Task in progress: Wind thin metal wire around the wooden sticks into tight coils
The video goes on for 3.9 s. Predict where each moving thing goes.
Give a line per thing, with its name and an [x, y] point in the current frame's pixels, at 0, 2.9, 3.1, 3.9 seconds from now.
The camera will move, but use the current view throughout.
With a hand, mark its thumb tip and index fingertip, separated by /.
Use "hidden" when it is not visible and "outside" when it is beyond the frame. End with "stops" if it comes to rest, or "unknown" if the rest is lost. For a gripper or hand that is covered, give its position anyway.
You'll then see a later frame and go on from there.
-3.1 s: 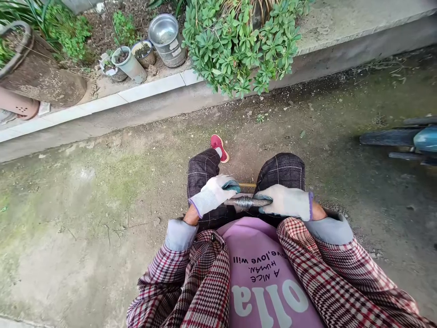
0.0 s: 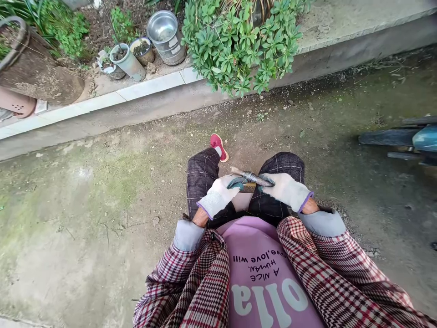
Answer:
wooden stick with coiled metal wire: [251, 177] [243, 206] [250, 188] [244, 199]
right hand: [262, 188]/[264, 190] [260, 212]/[258, 212] unknown

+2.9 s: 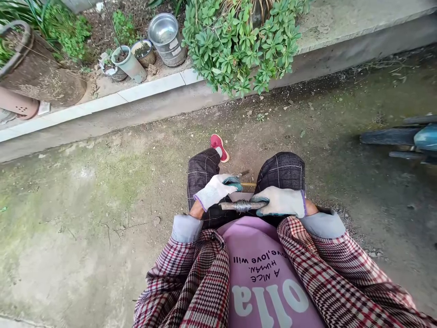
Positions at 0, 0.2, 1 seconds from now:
wooden stick with coiled metal wire: [243, 206] [250, 188] [245, 199]

